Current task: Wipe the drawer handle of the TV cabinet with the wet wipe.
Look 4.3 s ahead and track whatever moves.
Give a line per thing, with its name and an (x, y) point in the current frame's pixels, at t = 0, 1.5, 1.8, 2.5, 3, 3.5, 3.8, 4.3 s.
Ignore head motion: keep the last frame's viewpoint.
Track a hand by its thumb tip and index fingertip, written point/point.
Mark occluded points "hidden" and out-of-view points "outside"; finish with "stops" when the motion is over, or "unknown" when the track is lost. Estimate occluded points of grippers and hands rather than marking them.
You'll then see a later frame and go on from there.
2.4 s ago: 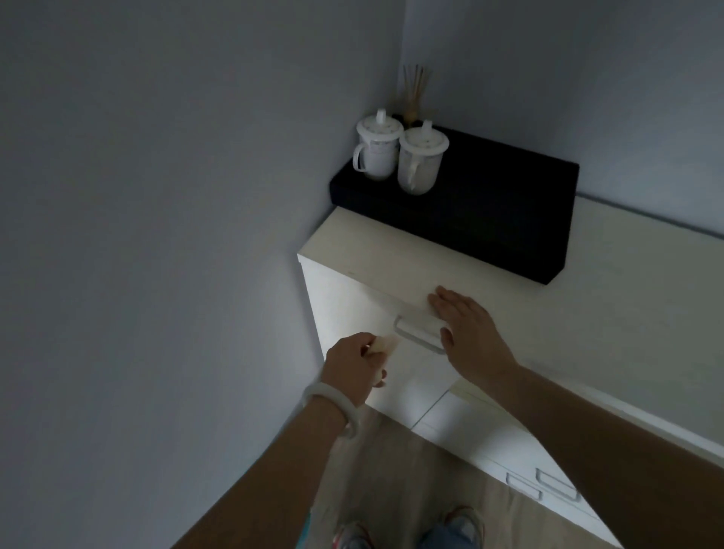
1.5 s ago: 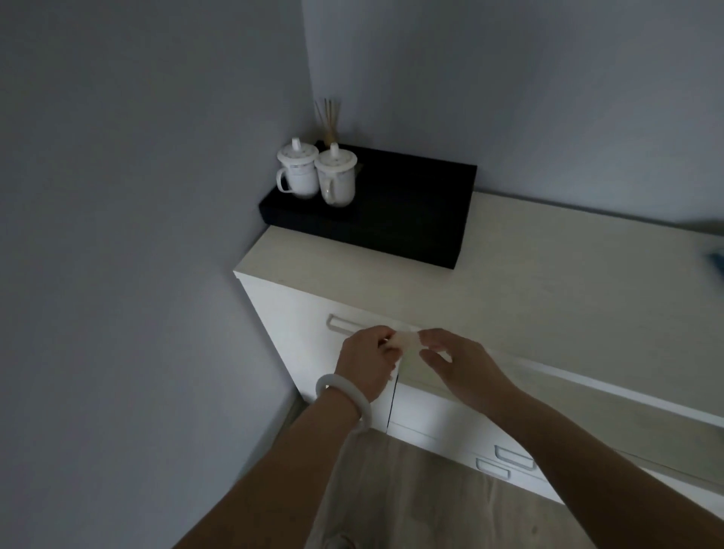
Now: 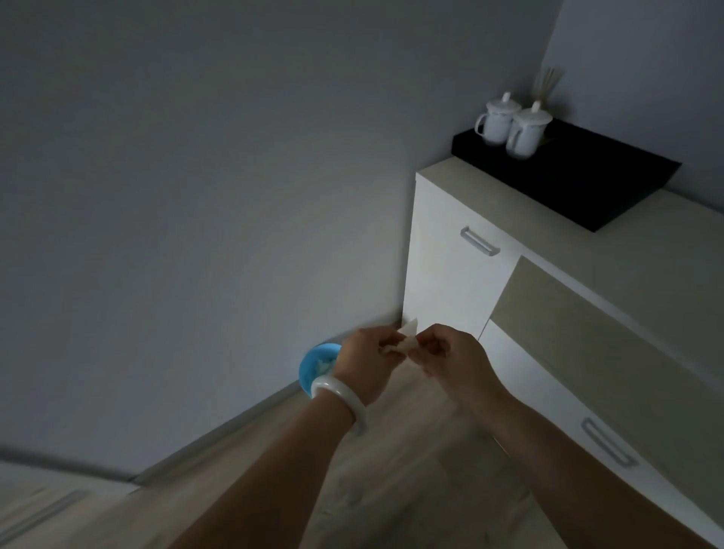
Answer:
white wet wipe: (406, 336) outside outside hidden hidden hidden hidden hidden
left hand: (406, 347)/(408, 342) outside outside unknown
right hand: (402, 345)/(411, 349) outside outside unknown

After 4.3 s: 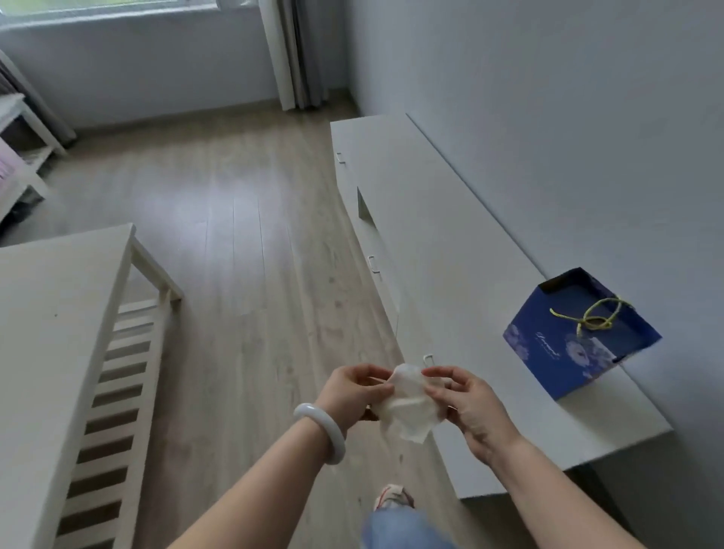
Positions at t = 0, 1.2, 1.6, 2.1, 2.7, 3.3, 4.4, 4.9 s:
white wet wipe: (408, 404) (388, 304) (405, 342) (438, 388) (427, 369) (430, 373) (427, 361) (432, 381)
left hand: (394, 389)/(395, 384) (392, 298)/(400, 297) (420, 308)/(429, 313) (434, 343)/(453, 351) stops
right hand: (426, 390)/(423, 377) (393, 308)/(393, 301) (407, 349)/(406, 342) (437, 392)/(442, 391) (431, 373)/(436, 371) (434, 379)/(438, 375) (427, 362)/(429, 358) (445, 382)/(438, 382)

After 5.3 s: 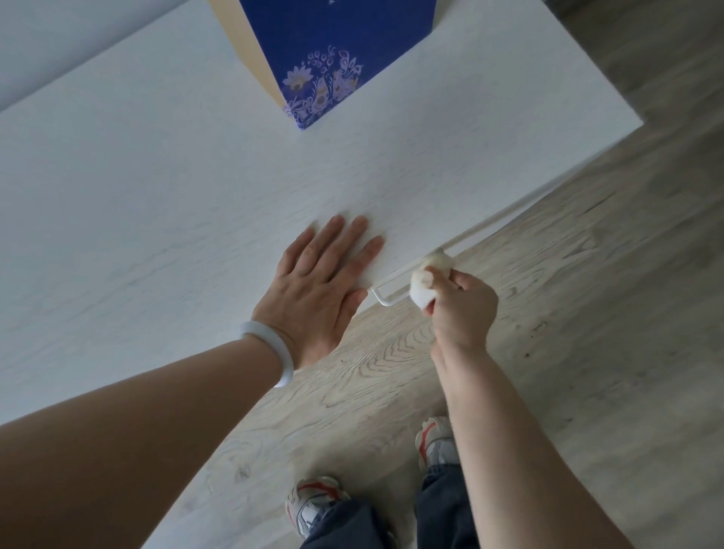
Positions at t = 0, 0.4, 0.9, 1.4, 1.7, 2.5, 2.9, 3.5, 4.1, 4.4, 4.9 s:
white wet wipe: (427, 280) (394, 292) (390, 296) (397, 302) (439, 275) (437, 276) (448, 277) (438, 285) (416, 297) (381, 306) (396, 301)
right hand: (432, 270)/(430, 275) (380, 296)/(386, 295) (369, 290)/(374, 294) (388, 288)/(398, 286) (428, 262)/(433, 268) (427, 272)/(425, 279) (470, 256)/(486, 245) (440, 253)/(439, 264) (424, 276)/(424, 280) (384, 296)/(378, 303) (396, 289)/(401, 296)

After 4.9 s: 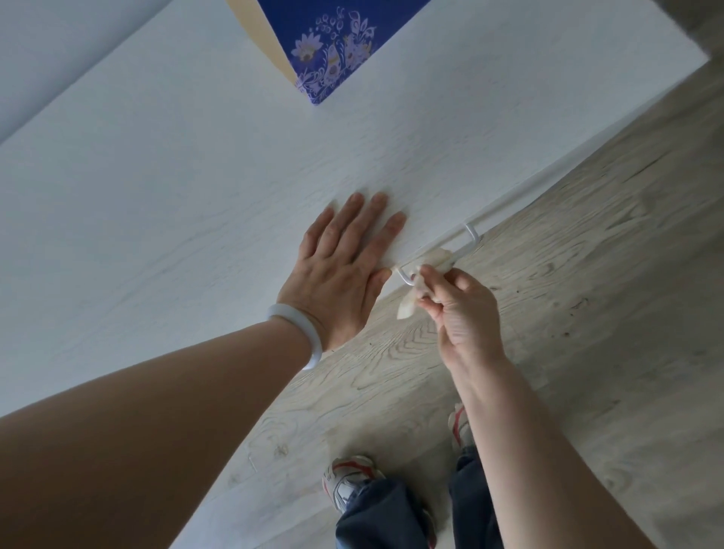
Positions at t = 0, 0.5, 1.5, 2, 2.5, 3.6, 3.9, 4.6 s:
white wet wipe: (422, 280) (398, 307) (457, 282) (453, 241) (407, 291) (471, 236) (450, 250) (416, 281)
right hand: (422, 267)/(427, 274) (389, 309)/(397, 313) (447, 290)/(453, 274) (474, 245)/(465, 233) (423, 276)/(414, 266) (475, 231)/(471, 242) (451, 269)/(450, 264) (425, 276)/(421, 294)

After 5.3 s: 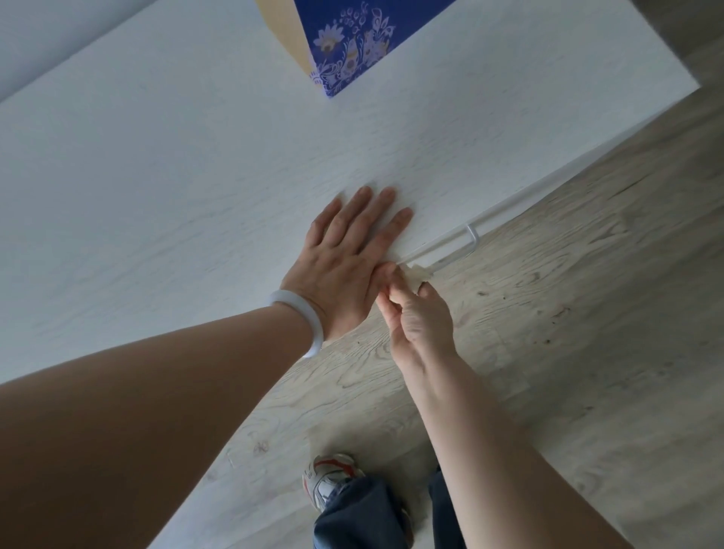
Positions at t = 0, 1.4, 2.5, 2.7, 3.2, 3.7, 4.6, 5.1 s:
white wet wipe: (414, 275) (466, 246) (396, 298) (455, 285) (456, 258) (462, 267) (416, 292) (441, 280)
right hand: (383, 273)/(391, 271) (469, 242)/(466, 241) (400, 284)/(401, 288) (463, 276)/(462, 277) (469, 246)/(465, 240) (470, 245)/(460, 238) (433, 263)/(429, 268) (450, 264)/(437, 255)

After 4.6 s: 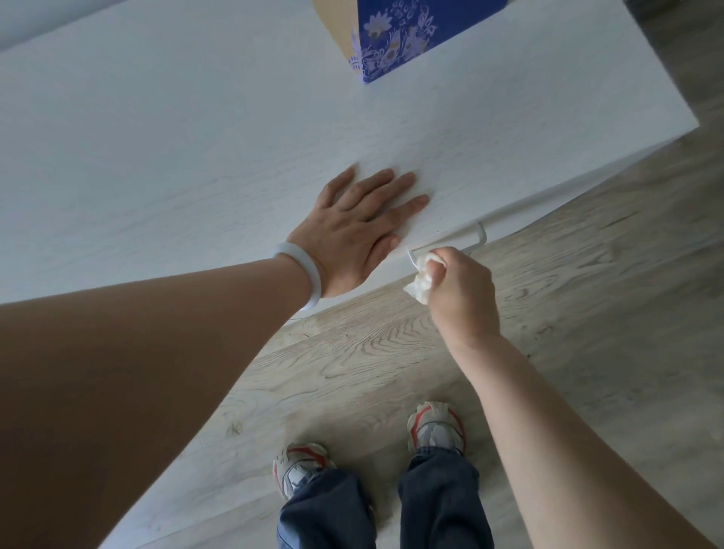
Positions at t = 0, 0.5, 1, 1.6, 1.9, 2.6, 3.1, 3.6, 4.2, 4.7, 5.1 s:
white wet wipe: (422, 280) (447, 270) (470, 241) (417, 263) (425, 258) (438, 250) (439, 249) (464, 242) (416, 298) (213, 403) (43, 519)
left hand: (395, 232)/(419, 190) (394, 231)/(418, 190) (393, 231)/(417, 190) (395, 232)/(417, 191) (396, 233)/(417, 190) (397, 233)/(418, 191) (396, 233)/(417, 192) (394, 233)/(418, 189) (393, 237)/(415, 197) (168, 438)/(184, 412) outside/(13, 517)
right hand: (443, 252)/(436, 258) (458, 256)/(447, 246) (485, 229)/(479, 231) (430, 266)/(431, 265) (424, 261)/(430, 256) (443, 250)/(448, 248) (447, 251)/(451, 252) (462, 244)/(470, 239) (407, 306)/(417, 292) (213, 427)/(217, 389) (53, 509)/(47, 502)

